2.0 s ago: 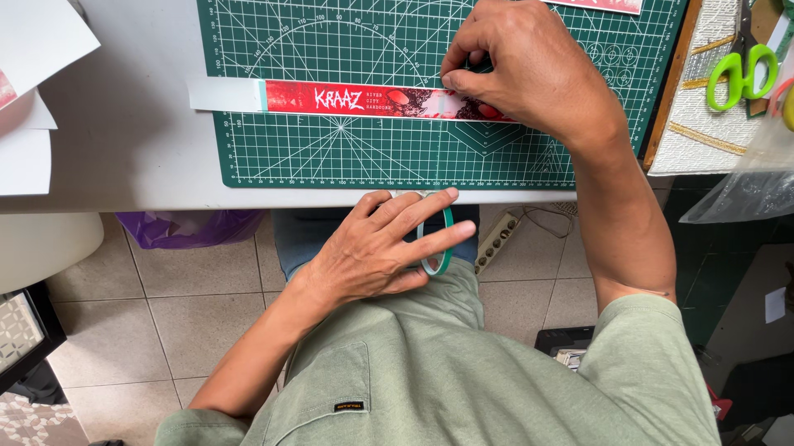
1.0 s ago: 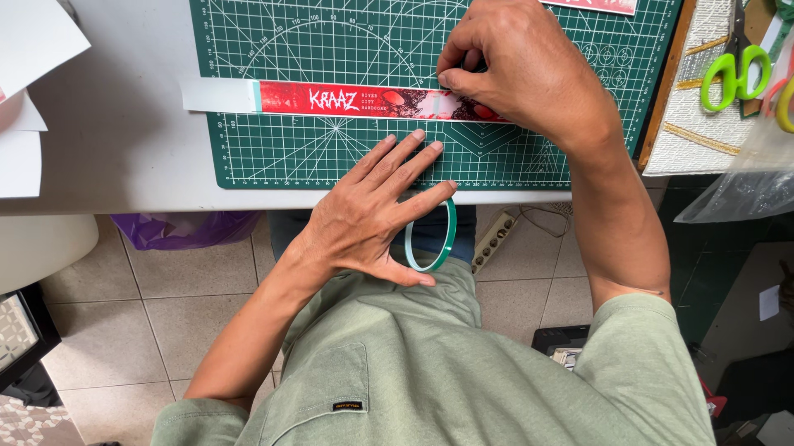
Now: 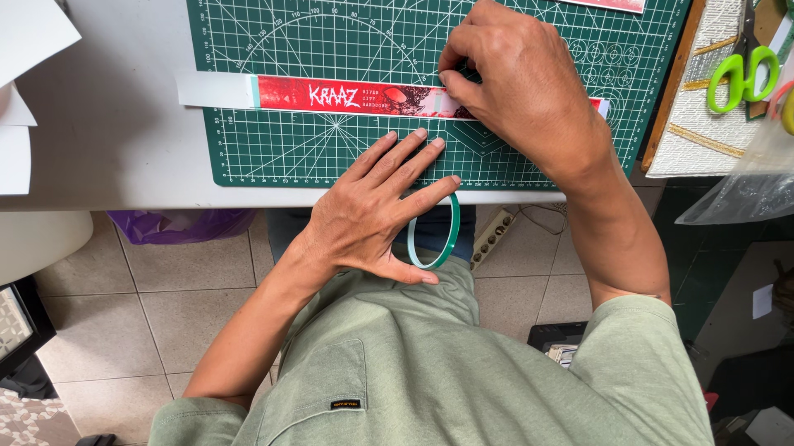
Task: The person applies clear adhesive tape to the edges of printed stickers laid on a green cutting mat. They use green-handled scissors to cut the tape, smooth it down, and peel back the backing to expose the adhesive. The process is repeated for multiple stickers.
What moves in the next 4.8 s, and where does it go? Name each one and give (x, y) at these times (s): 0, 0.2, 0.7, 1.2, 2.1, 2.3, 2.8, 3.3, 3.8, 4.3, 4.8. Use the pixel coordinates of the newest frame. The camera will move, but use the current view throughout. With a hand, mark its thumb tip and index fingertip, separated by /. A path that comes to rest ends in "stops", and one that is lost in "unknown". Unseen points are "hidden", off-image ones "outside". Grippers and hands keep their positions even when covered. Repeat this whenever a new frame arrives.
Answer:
right hand: (443, 69)/(454, 66) (442, 69)/(454, 64) (441, 70)/(455, 67) (441, 71)/(455, 69) (451, 77)/(455, 61) (445, 83)/(448, 70) (463, 96)/(456, 85) (465, 113)/(449, 95) (460, 114)/(448, 96) (458, 134)/(449, 114) (458, 135)/(452, 117)

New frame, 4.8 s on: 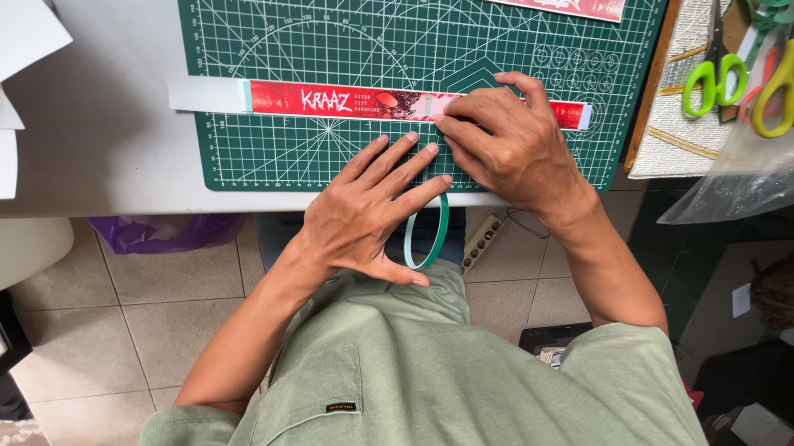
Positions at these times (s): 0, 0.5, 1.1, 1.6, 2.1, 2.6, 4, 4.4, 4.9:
right hand: (447, 139)/(442, 122) (441, 131)/(437, 104) (439, 111)/(432, 97) (435, 102)/(437, 100) (431, 110)/(438, 105) (431, 114)/(443, 111) (429, 116)/(445, 113) (429, 120)/(444, 113) (429, 128)/(440, 115)

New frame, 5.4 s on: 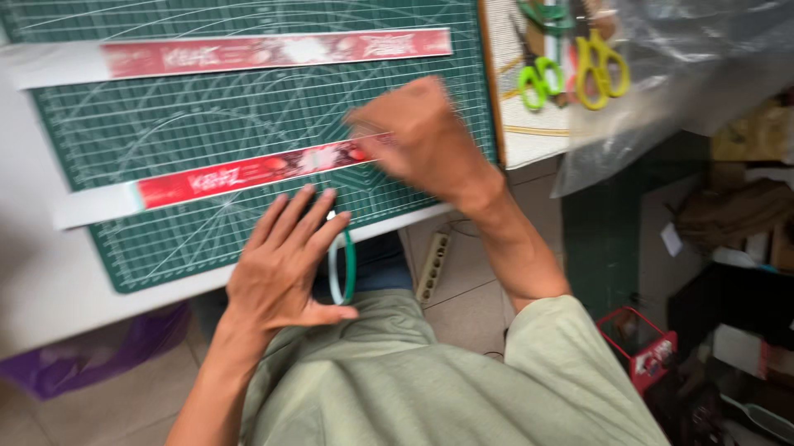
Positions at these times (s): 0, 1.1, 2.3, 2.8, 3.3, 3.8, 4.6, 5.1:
green tape roll: (341, 260) (346, 265) (347, 266) (346, 267) (337, 280) (330, 333) (403, 338) (427, 352)
green-handled scissors: (531, 62) (421, 181) (381, 175) (382, 174) (393, 181) (462, 101) (535, 75) (535, 75)
left hand: (366, 316)/(345, 212) (367, 319)/(348, 210) (369, 328)/(348, 215) (369, 327)/(348, 213) (360, 336)/(340, 227) (352, 390)/(324, 278) (423, 396)/(400, 281) (444, 404)/(431, 298)
right hand: (369, 144)/(364, 128) (431, 192)/(417, 156) (388, 186)/(382, 157) (380, 179)/(379, 156) (395, 191)/(390, 169) (473, 120)/(485, 106) (479, 184)/(470, 174) (446, 258)/(438, 250)

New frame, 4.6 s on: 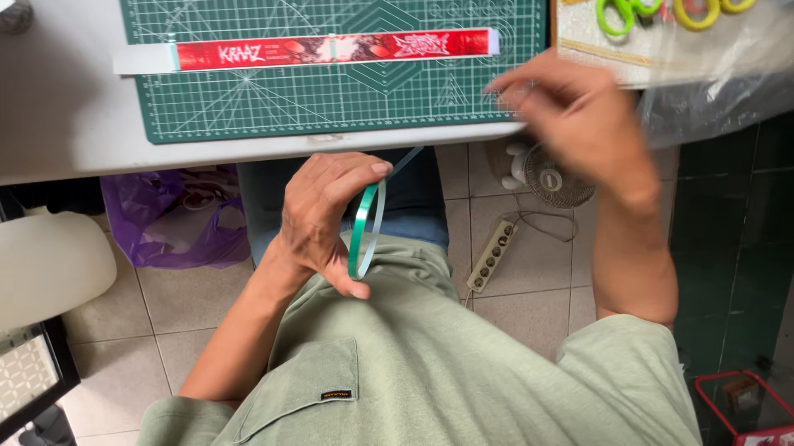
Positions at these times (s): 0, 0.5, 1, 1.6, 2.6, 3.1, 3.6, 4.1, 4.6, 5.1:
green tape roll: (367, 228) (394, 254) (465, 228) (498, 130) stops
left hand: (377, 296)/(377, 169) (404, 319)/(408, 195) (472, 282)/(474, 181) (522, 175)/(491, 87) (522, 171)/(484, 91) stops
right hand: (509, 102)/(501, 90) (448, 172)/(443, 165) (510, 136)/(507, 127) (494, 22)/(503, 10) (492, 30)/(498, 21) stops

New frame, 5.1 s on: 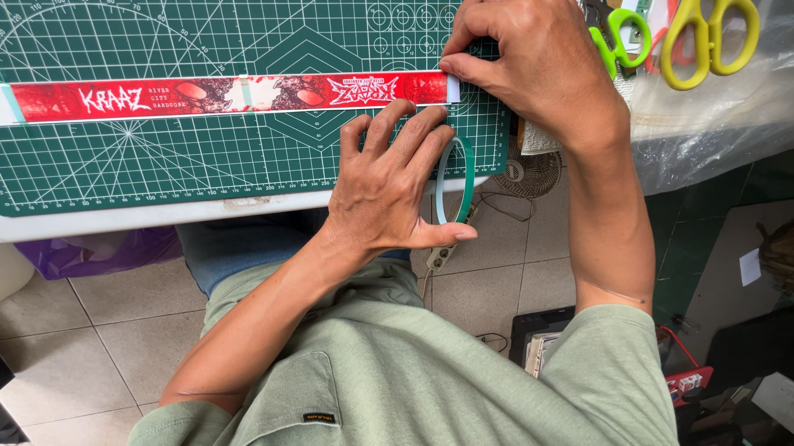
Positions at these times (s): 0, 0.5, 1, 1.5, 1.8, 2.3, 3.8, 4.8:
left hand: (483, 237)/(441, 133) (482, 238)/(442, 134) (485, 236)/(443, 133) (484, 235)/(441, 132) (484, 236)/(442, 132) (486, 236)/(442, 132) (482, 234)/(440, 132) (469, 213)/(444, 124)
right hand: (450, 64)/(459, 51) (450, 63)/(460, 51) (451, 65)/(462, 50) (450, 65)/(460, 50) (452, 66)/(461, 51) (452, 62)/(458, 36) (470, 119)/(450, 97) (495, 100)/(472, 73)

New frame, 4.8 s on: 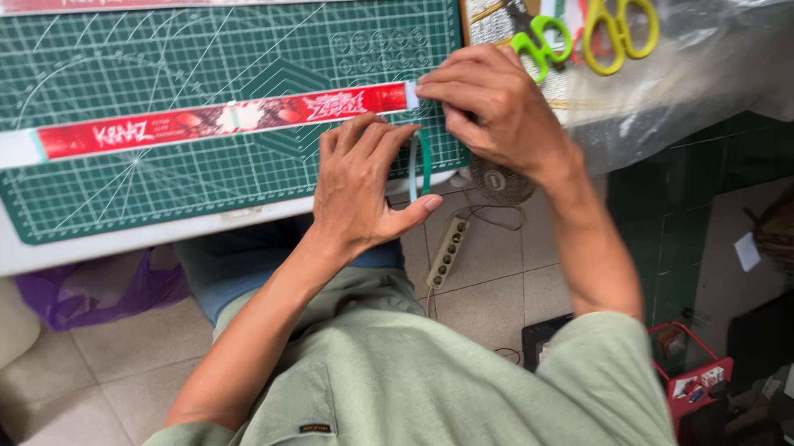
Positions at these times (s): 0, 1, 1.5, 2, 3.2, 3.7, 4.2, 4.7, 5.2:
green tape roll: (419, 167) (405, 180) (399, 181) (396, 188) (323, 217) (83, 113) outside outside hidden
green-handled scissors: (528, 27) (494, 110) (472, 120) (485, 127) (533, 48) stops
left hand: (442, 202)/(410, 128) (438, 209)/(404, 136) (439, 209)/(401, 135) (434, 214)/(398, 140) (316, 308)/(245, 281) (231, 277)/(197, 246) (187, 286)/(156, 251) (230, 262)/(207, 240) (387, 187)/(364, 123)
right hand: (452, 103)/(428, 82) (499, 142)/(507, 88) (478, 120)/(474, 101) (506, 134)/(504, 112) (306, 324)/(297, 305) (53, 224)/(27, 216) outside (383, 195)/(378, 178) (433, 128)/(425, 104)

